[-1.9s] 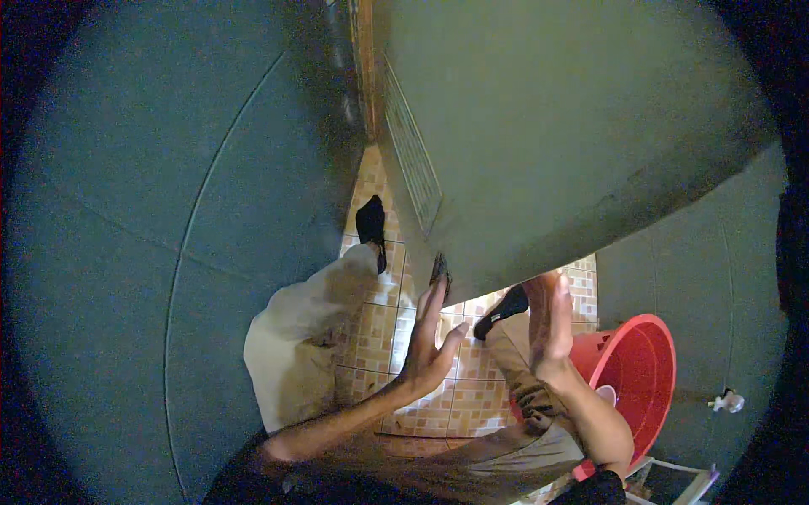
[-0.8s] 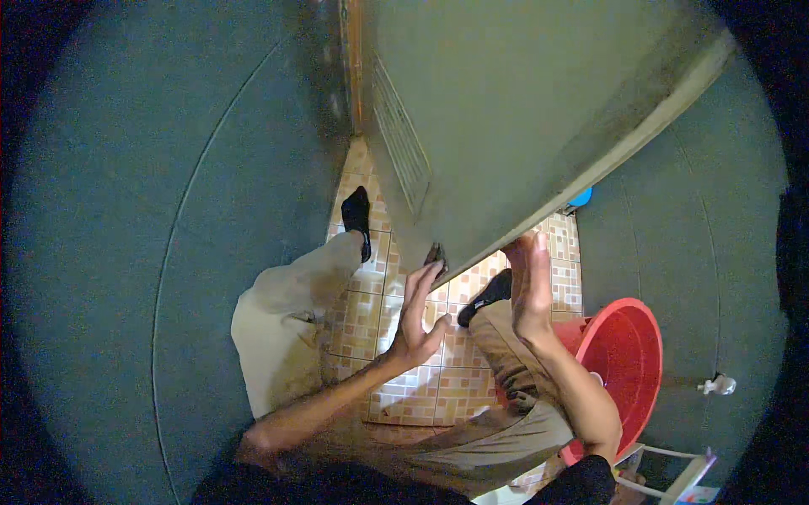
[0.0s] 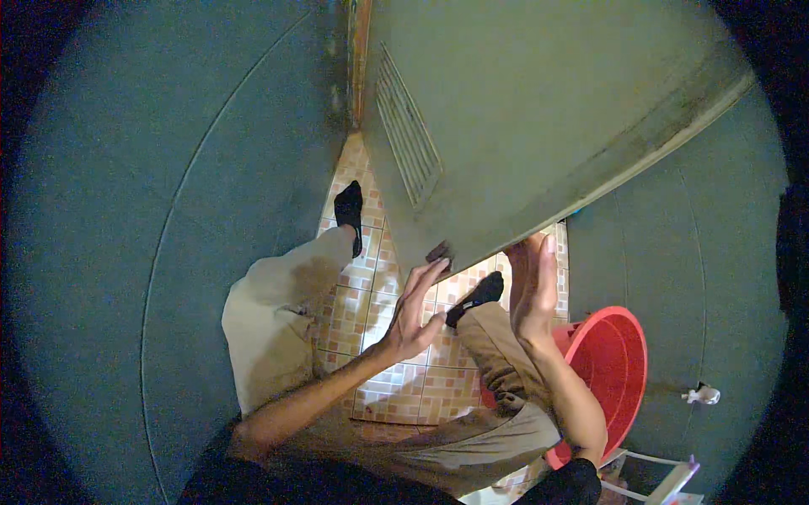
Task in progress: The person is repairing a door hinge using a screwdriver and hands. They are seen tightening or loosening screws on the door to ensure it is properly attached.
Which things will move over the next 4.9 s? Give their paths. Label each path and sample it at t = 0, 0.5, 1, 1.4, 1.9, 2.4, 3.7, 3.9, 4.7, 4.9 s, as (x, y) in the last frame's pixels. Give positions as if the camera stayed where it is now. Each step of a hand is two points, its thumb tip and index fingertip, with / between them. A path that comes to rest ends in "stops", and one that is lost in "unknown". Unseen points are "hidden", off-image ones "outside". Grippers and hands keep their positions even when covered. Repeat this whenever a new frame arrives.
small dark piece of sandpaper: (440, 254) (451, 246) (442, 255) (443, 249) (417, 256) (452, 248) (450, 241) (432, 253) (423, 262) (417, 267)
left hand: (445, 318)/(445, 263) (455, 314)/(457, 251) (445, 312)/(443, 260) (458, 317)/(450, 256) (443, 306)/(420, 258) (466, 319)/(457, 258) (461, 315)/(448, 252) (450, 318)/(436, 262) (445, 320)/(427, 268) (439, 317)/(419, 273)
right hand: (546, 242)/(515, 211) (550, 237)/(523, 207) (549, 239)/(525, 204) (546, 238)/(520, 206) (540, 239)/(507, 208) (552, 238)/(527, 207) (502, 232)/(501, 222) (504, 234)/(501, 225) (498, 235)/(498, 225) (497, 232)/(496, 220)

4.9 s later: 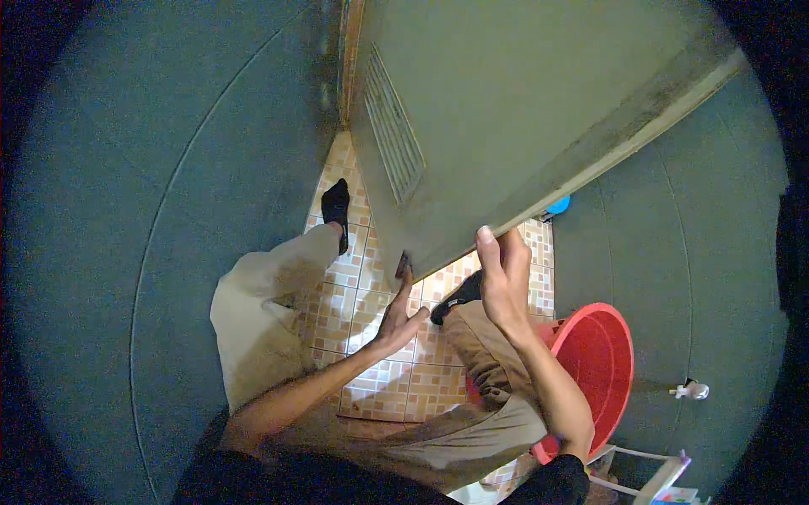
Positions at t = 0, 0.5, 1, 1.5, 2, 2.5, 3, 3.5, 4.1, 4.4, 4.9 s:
small dark piece of sandpaper: (403, 264) (405, 253) (427, 243) (420, 241) (407, 260) (411, 241) (431, 239) (407, 261) (406, 259) (434, 248) (405, 255)
left hand: (425, 313)/(405, 270) (428, 312)/(410, 260) (438, 310)/(428, 253) (435, 306)/(421, 251) (428, 308)/(409, 263) (433, 304)/(416, 249) (440, 311)/(430, 251) (430, 308)/(410, 265) (429, 310)/(412, 261) (442, 317)/(436, 258) (425, 306)/(409, 260)

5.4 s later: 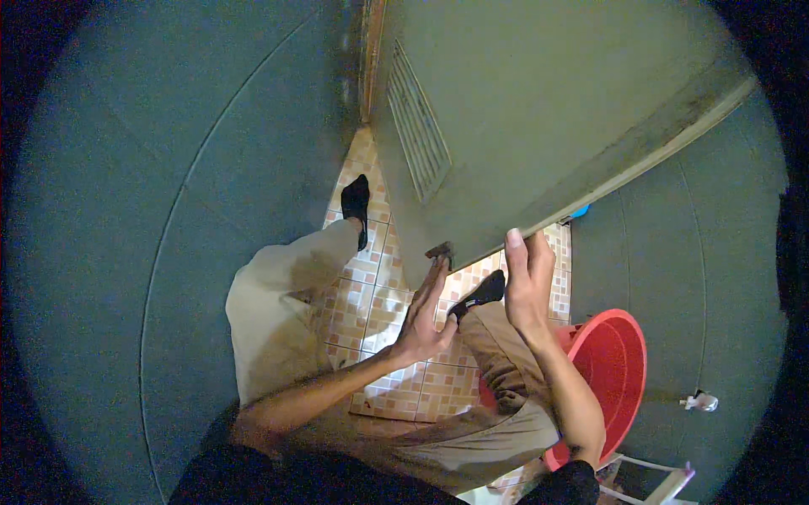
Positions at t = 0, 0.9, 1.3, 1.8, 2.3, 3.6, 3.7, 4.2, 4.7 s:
gray-green door with vent: (531, 105) (535, 100) (541, 97) (548, 102) (548, 105) (553, 102) (554, 103) (560, 107) (570, 99)
small dark piece of sandpaper: (440, 252) (444, 253) (430, 214) (440, 245) (428, 233) (441, 229) (436, 229) (449, 233) (455, 234)
left hand: (451, 315)/(441, 263) (458, 314)/(450, 262) (439, 242)/(434, 214) (455, 285)/(441, 251) (441, 261)/(425, 236) (462, 258)/(442, 226) (454, 252)/(435, 227) (469, 266)/(450, 231) (478, 266)/(454, 234)
right hand: (511, 229)/(508, 219) (500, 231)/(509, 218) (517, 227)/(522, 222) (530, 233)/(541, 229) (532, 234)/(545, 229) (547, 233)/(552, 228) (542, 232)/(552, 228) (561, 231)/(566, 226) (576, 221)/(578, 219)

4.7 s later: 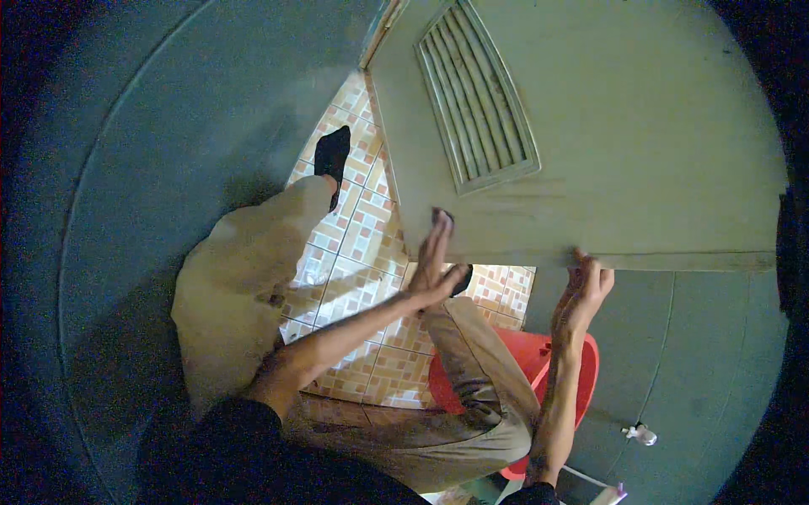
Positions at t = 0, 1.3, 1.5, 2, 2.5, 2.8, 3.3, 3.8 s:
gray-green door with vent: (626, 131) (624, 132) (610, 133) (607, 125) (615, 118) (615, 122) (609, 123) (607, 122)
small dark piece of sandpaper: (442, 218) (436, 215) (414, 187) (409, 180) (422, 206) (426, 224) (416, 204) (414, 186)
left hand: (461, 260)/(441, 218) (452, 247)/(432, 215) (438, 214)/(416, 186) (435, 208)/(413, 182) (442, 236)/(424, 208) (449, 255)/(427, 220) (442, 228)/(419, 201) (438, 208)/(414, 183)

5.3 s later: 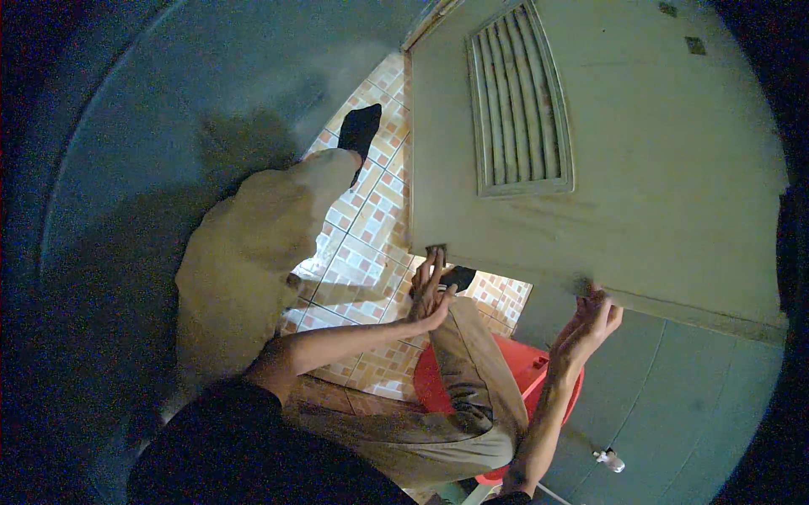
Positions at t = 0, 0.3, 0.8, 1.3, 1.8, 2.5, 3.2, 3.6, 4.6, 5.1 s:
small dark piece of sandpaper: (436, 252) (432, 225) (434, 224) (429, 210) (432, 206) (435, 223) (492, 255) (418, 241) (414, 247) (413, 248)
left hand: (456, 286)/(437, 250) (445, 249)/(430, 222) (442, 251)/(432, 219) (438, 233)/(429, 208) (443, 232)/(430, 205) (449, 257)/(433, 227) (495, 306)/(494, 254) (441, 268)/(421, 236) (429, 265)/(410, 242) (432, 267)/(414, 244)

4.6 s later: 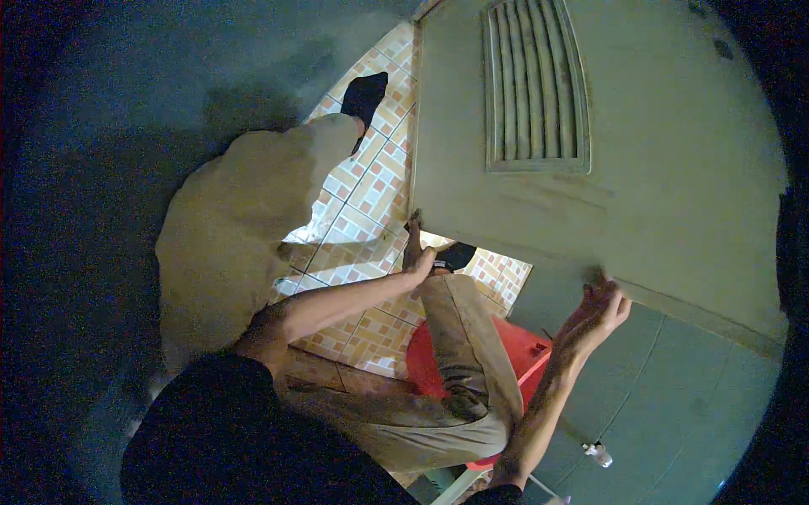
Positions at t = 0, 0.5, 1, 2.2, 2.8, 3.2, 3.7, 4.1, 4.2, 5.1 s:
left hand: (428, 240)/(410, 215) (431, 242)/(414, 218) (433, 242)/(417, 219) (432, 240)/(418, 220) (433, 242)/(420, 225) (434, 242)/(421, 226) (433, 242)/(422, 227) (432, 243)/(421, 230) (431, 242)/(420, 229) (431, 248)/(422, 238)

